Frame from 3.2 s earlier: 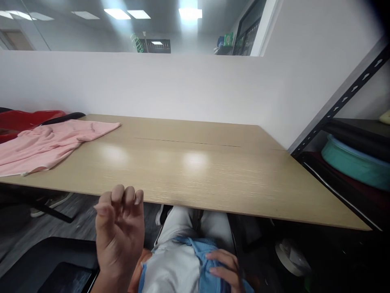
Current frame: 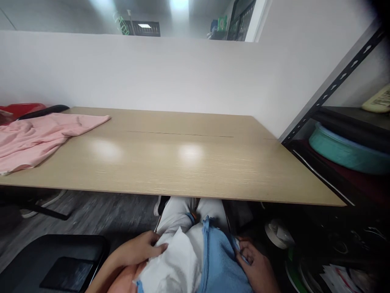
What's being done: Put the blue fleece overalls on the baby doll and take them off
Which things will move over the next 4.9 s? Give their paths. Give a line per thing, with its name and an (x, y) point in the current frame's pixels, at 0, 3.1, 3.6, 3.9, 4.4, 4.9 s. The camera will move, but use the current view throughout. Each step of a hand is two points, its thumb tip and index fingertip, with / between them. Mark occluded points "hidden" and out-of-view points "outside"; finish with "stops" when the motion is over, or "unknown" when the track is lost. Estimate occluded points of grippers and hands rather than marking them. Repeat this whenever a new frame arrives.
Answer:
baby doll in white outfit: (172, 265) (198, 193) (194, 160) (193, 151) (193, 142) (194, 142)
right hand: (234, 249)/(238, 253) (218, 178)/(218, 165) (207, 142)/(207, 143) (209, 140)/(209, 137) (210, 150)/(215, 138) (210, 150)/(224, 139)

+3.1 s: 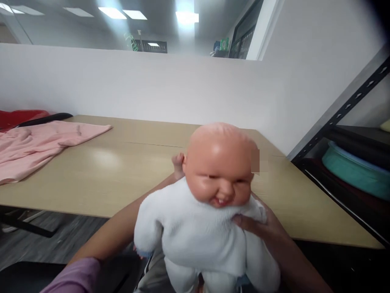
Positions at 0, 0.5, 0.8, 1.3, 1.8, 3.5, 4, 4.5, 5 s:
baby doll in white outfit: (206, 236) (198, 183) (198, 171) (197, 159) (198, 158) (197, 160) (200, 152) stops
blue fleece overalls: hidden hidden hidden hidden hidden hidden (216, 247) (221, 264) (231, 272)
right hand: (230, 214)/(228, 191) (214, 161)/(212, 160) (214, 157)/(214, 152) (215, 167)/(221, 154) (216, 167)/(230, 155) (217, 163)/(220, 150) (260, 258)/(261, 268) (231, 241)/(229, 241) (243, 251)/(242, 256)

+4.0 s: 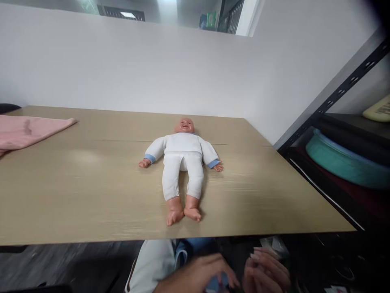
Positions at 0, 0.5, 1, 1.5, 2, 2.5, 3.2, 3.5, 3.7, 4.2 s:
blue fleece overalls: (204, 254) (211, 263) outside (188, 204) (183, 164) (174, 156) (179, 156) (179, 154) (181, 156) (182, 159)
left hand: outside/(238, 291) (197, 264)/(194, 266) outside/(207, 249) (199, 167)/(193, 161) (194, 118)/(187, 115) (180, 103)/(179, 114) (174, 136)/(183, 130) (179, 134)/(188, 126) (172, 136)/(182, 136) (164, 151)/(166, 147)
right hand: (248, 259)/(250, 272) (219, 240)/(218, 237) (232, 284)/outside (216, 167)/(221, 166) (193, 159)/(191, 153) (187, 158)/(184, 148) (201, 156)/(199, 143) (186, 155)/(183, 143) (188, 146)/(182, 136) (188, 148)/(179, 144)

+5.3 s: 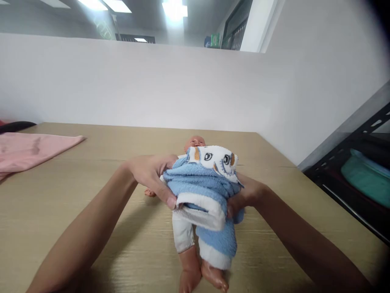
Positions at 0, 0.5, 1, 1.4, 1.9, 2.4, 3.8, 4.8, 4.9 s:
blue fleece overalls: (205, 192) (211, 254) (208, 259) (205, 226) (196, 254) (197, 259) (206, 219) (212, 227) (212, 228)
left hand: (166, 212)/(173, 186) outside/(193, 271) (196, 248)/(194, 243) (191, 220)/(190, 216) (180, 253)/(179, 245) (181, 256)/(180, 240) (185, 200)/(182, 202) (211, 225)/(210, 218) (214, 222)/(211, 220)
right hand: (227, 228)/(190, 191) outside/(198, 239) (212, 250)/(211, 244) (207, 218)/(213, 219) (200, 245)/(198, 240) (202, 252)/(200, 244) (230, 222)/(214, 190) (224, 211)/(219, 207) (227, 230)/(221, 228)

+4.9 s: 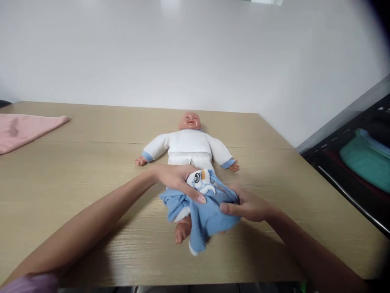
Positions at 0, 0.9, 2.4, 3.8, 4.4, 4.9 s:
blue fleece overalls: (202, 208) (204, 211) (212, 222) (207, 203) (201, 195) (194, 194)
left hand: (204, 204)/(202, 201) (195, 222)/(201, 217) (209, 214)/(214, 199) (203, 200)/(208, 188) (202, 201)/(190, 197) (177, 185)/(175, 180)
right hand: (218, 210)/(212, 208) (220, 231)/(214, 222) (212, 234)/(217, 216) (215, 212)/(225, 194) (219, 208)/(215, 195) (219, 177)/(221, 175)

